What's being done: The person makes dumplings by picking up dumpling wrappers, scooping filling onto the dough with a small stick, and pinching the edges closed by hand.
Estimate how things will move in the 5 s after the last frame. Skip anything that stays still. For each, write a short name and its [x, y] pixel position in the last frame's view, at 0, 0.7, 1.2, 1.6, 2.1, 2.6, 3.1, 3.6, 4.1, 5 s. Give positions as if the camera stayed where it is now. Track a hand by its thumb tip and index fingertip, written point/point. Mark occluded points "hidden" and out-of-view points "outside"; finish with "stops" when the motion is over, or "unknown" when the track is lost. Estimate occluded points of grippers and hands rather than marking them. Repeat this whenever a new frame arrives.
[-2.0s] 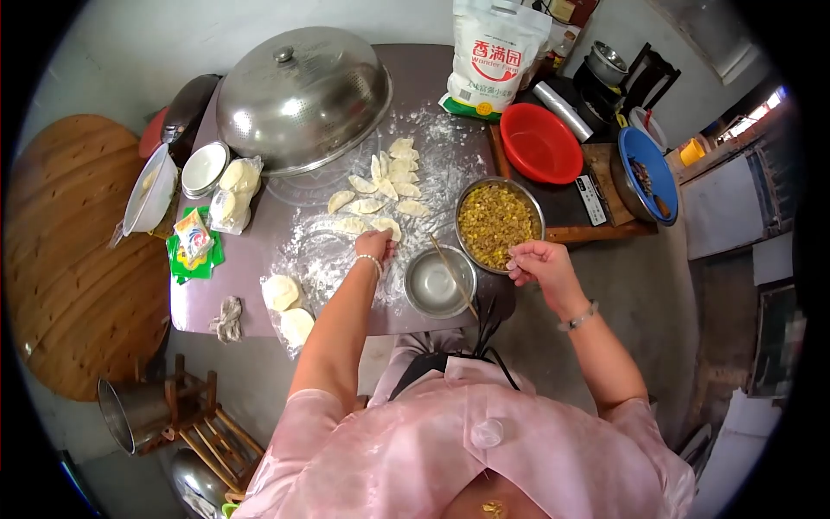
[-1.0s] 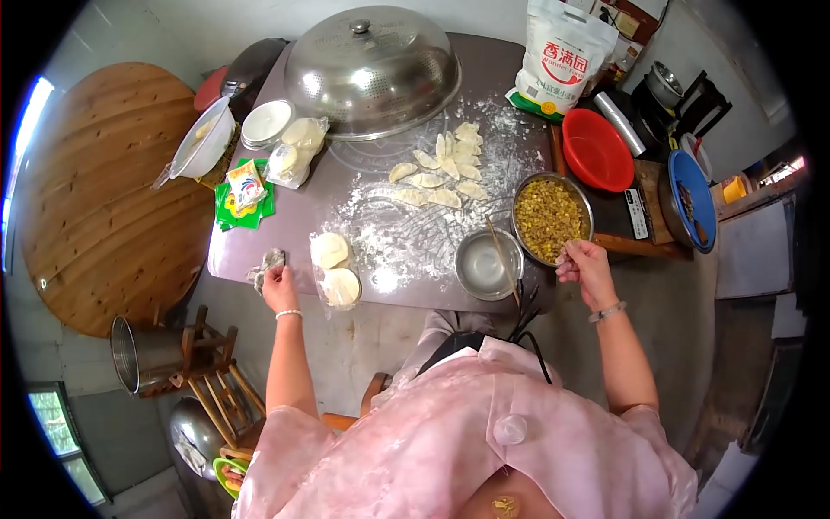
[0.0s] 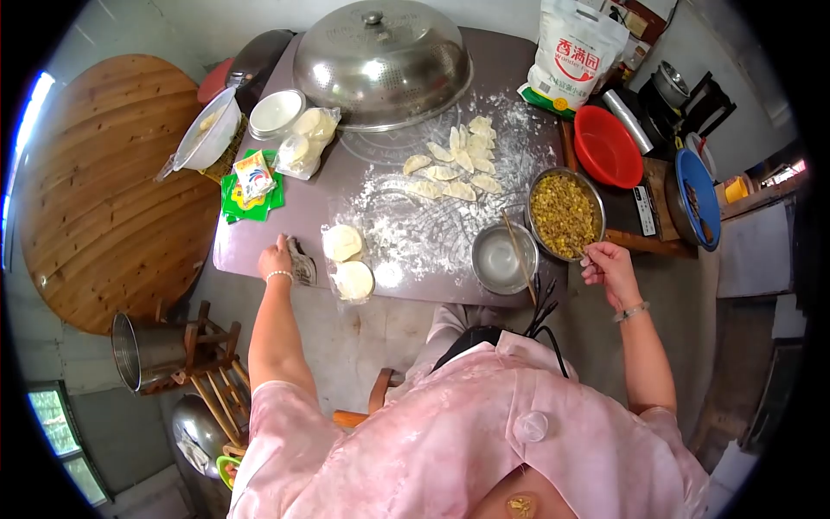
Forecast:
round dumpling wrapper: [341, 241] [341, 241] [343, 243] [344, 243] [357, 253] [543, 281] [566, 282] [554, 267] [453, 232] [482, 264]
left hand: [285, 241]/[275, 247] [356, 269]/[357, 265] [356, 268]/[356, 266] [358, 268]/[357, 265] [363, 246]/[361, 240] [546, 262]/[551, 254] [550, 256]/[565, 254] [530, 247]/[565, 241] [441, 223]/[452, 197] [456, 245]/[484, 233]
right hand: [591, 248]/[586, 251] [597, 257]/[591, 258] [605, 265]/[599, 266] [618, 269]/[612, 268] [620, 263]/[615, 262] [572, 283]/[570, 241] [588, 284]/[578, 272] [572, 279]/[565, 241] [577, 251]/[572, 245] [580, 258]/[585, 248]

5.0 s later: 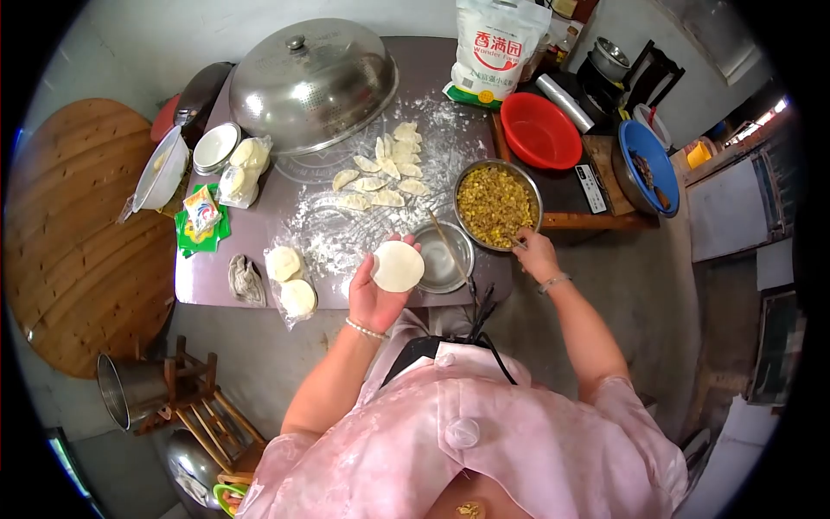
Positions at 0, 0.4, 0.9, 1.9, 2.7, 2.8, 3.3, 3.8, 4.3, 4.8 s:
round dumpling wrapper: [397, 266] [404, 274] [412, 276] [431, 270] [445, 250] [447, 244] [460, 226] [461, 229] [459, 231] [444, 235]
small metal spoon: [512, 239] [527, 238] [512, 241] [505, 238] [525, 230] [529, 225] [489, 236] [503, 239] [497, 236] [520, 221]
left hand: [367, 251]/[396, 236] [374, 260]/[404, 243] [372, 259]/[411, 243] [393, 249]/[433, 239] [409, 230]/[447, 220] [411, 223]/[448, 213] [427, 209]/[456, 199] [435, 214]/[461, 204] [433, 215]/[457, 204] [424, 220]/[443, 208]
right hand: [515, 247]/[520, 235] [539, 231]/[539, 233] [522, 242]/[520, 243] [515, 238]/[513, 241] [539, 236]/[535, 235] [543, 231]/[538, 230] [512, 249]/[509, 243] [514, 247]/[510, 241] [517, 244]/[509, 243] [535, 226]/[532, 227]

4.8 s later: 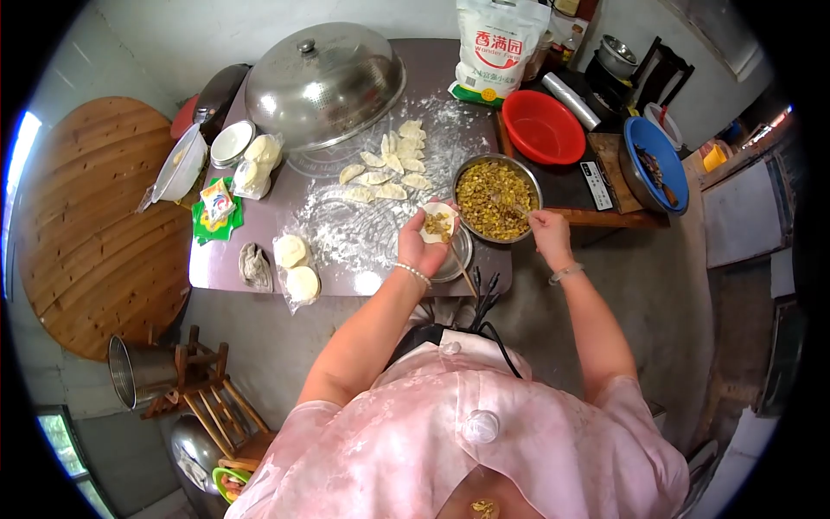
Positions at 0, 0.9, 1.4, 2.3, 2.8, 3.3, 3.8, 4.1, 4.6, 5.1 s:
round dumpling wrapper: [437, 223] [446, 222] [445, 232] [387, 245] [398, 257] [418, 253] [425, 257] [416, 256] [433, 261] [430, 264]
small metal spoon: [515, 211] [512, 228] stops
wooden chopstick: [458, 257] [458, 257] [458, 257] [450, 241] [450, 259] [466, 253] stops
left hand: [418, 208]/[437, 198] [424, 203]/[448, 194] [424, 213]/[448, 202] [359, 231]/[384, 217] [370, 242]/[399, 233] [392, 237]/[422, 231] [397, 235]/[433, 235] [387, 234]/[424, 233] [402, 229]/[442, 238] [402, 230]/[444, 242]
right hand: [530, 217]/[528, 218] [482, 243]/[471, 241] [489, 230]/[482, 215] [484, 279]/[475, 262] [486, 271]/[473, 263] [504, 271]/[491, 260] [499, 270]/[487, 259] [492, 268]/[480, 260] [504, 270]/[492, 260] [504, 265]/[493, 256]

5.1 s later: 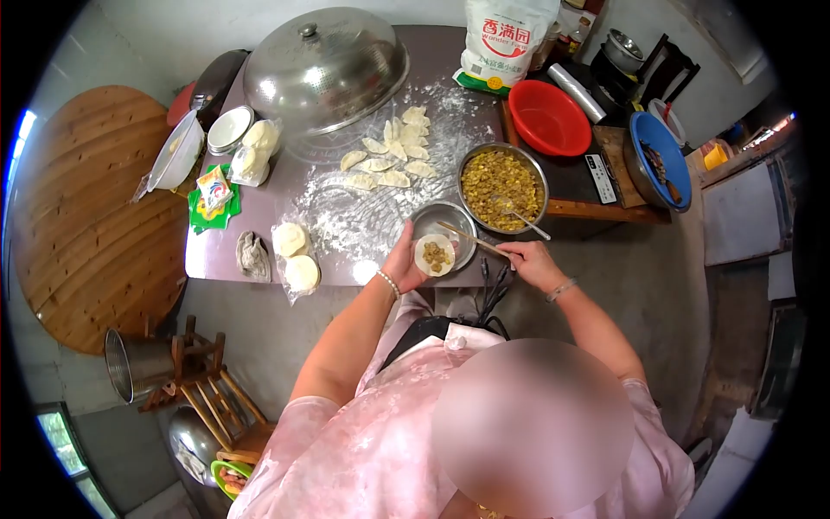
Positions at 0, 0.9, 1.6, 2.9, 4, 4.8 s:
round dumpling wrapper: [434, 254] [430, 225] [436, 221] [426, 244] [426, 224] [405, 233]
left hand: [406, 219]/[449, 232] [389, 206]/[435, 203] [393, 201]/[440, 199] [386, 218]/[436, 223] [381, 209]/[429, 202] [361, 218]/[408, 207]
right hand: [510, 256]/[499, 247] [521, 272]/[510, 262] [514, 267]/[501, 257] [520, 255]/[509, 245] [516, 262]/[505, 254] [511, 266]/[508, 265]

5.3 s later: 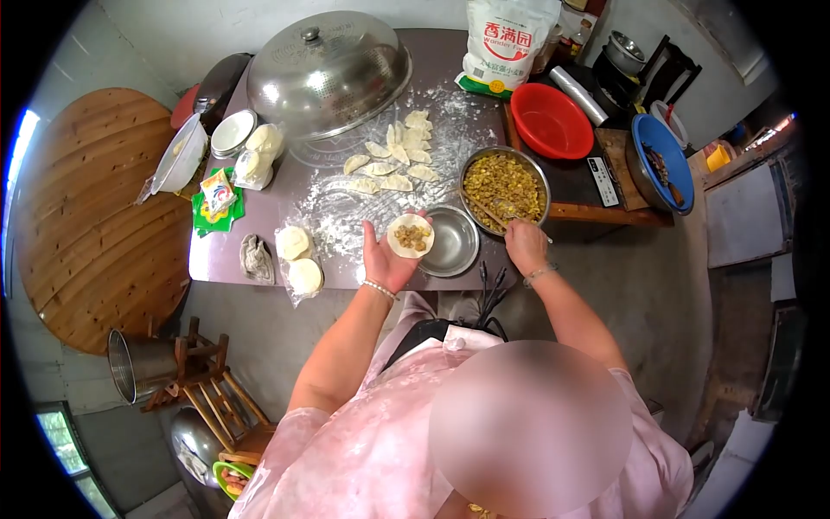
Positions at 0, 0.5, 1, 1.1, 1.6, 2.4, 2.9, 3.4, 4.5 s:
round dumpling wrapper: [410, 236] [419, 235] [446, 238] [452, 239] [462, 249] [473, 262] [480, 261] [478, 257] [487, 246]
right hand: [511, 230]/[513, 233] [516, 232]/[517, 231] [492, 242]/[489, 233] [492, 245]/[487, 237] [493, 257]/[489, 251] [488, 256]/[491, 253] [491, 256]/[492, 251] [494, 249]/[495, 246] [501, 243]/[500, 237]

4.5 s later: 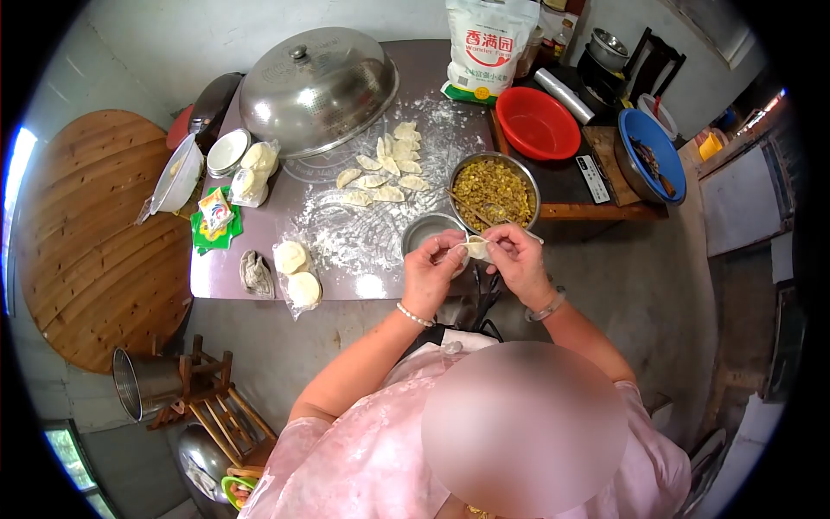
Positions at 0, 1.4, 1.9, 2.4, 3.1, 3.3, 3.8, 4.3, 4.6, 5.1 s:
round dumpling wrapper: [475, 249] [457, 251] [458, 257] [457, 258] [454, 259] [453, 260] [453, 260] [457, 263] [460, 262] [462, 259]
right hand: [488, 245]/[487, 239] [480, 265]/[476, 233] [476, 260]/[477, 256] [478, 256]/[478, 251] [475, 261]/[476, 258] [475, 262]/[477, 260] [475, 261]/[476, 257] [476, 260]/[476, 256] [479, 259]/[476, 258] [483, 256]/[482, 249]

